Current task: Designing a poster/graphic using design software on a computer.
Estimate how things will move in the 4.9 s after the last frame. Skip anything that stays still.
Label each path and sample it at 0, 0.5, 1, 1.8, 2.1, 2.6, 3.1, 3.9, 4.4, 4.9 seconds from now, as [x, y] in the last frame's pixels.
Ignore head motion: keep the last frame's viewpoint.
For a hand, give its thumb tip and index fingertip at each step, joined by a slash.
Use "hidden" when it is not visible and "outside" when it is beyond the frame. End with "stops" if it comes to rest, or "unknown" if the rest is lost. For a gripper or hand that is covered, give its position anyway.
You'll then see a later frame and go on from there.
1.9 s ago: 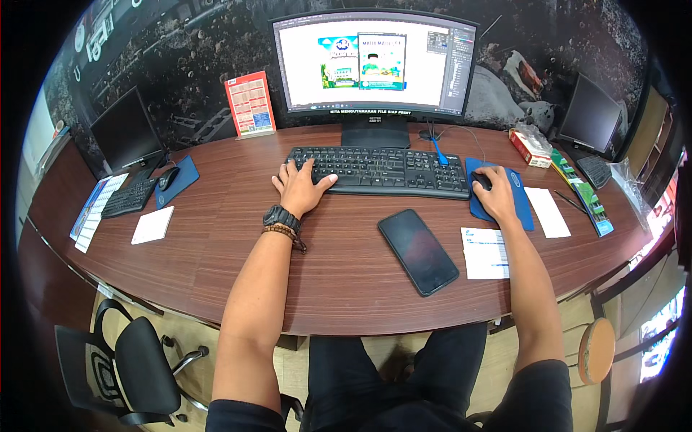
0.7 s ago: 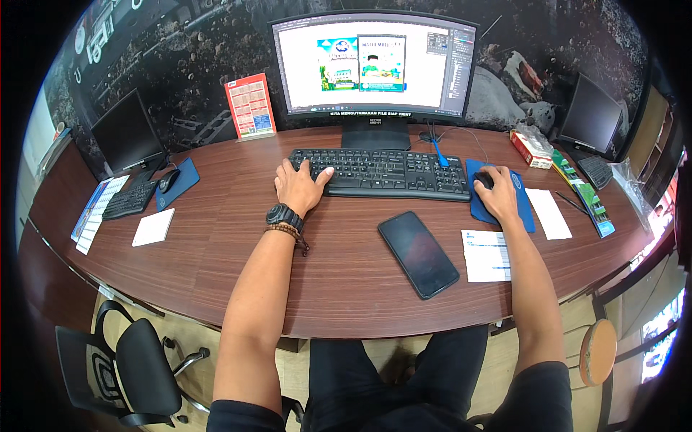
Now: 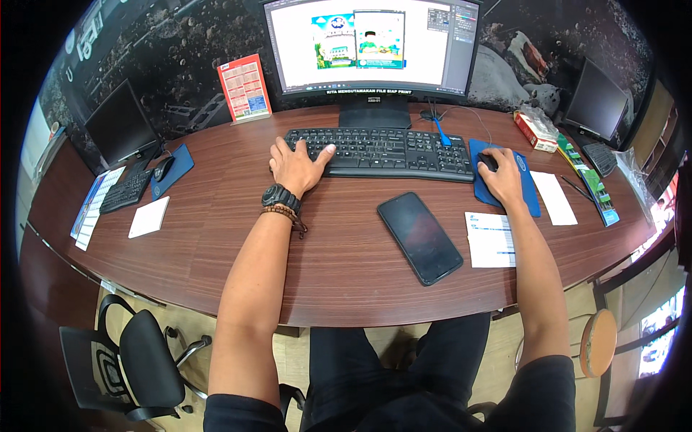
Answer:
left hand: [332, 149]/[303, 143] [341, 163]/[337, 154] [326, 162]/[292, 140] unknown

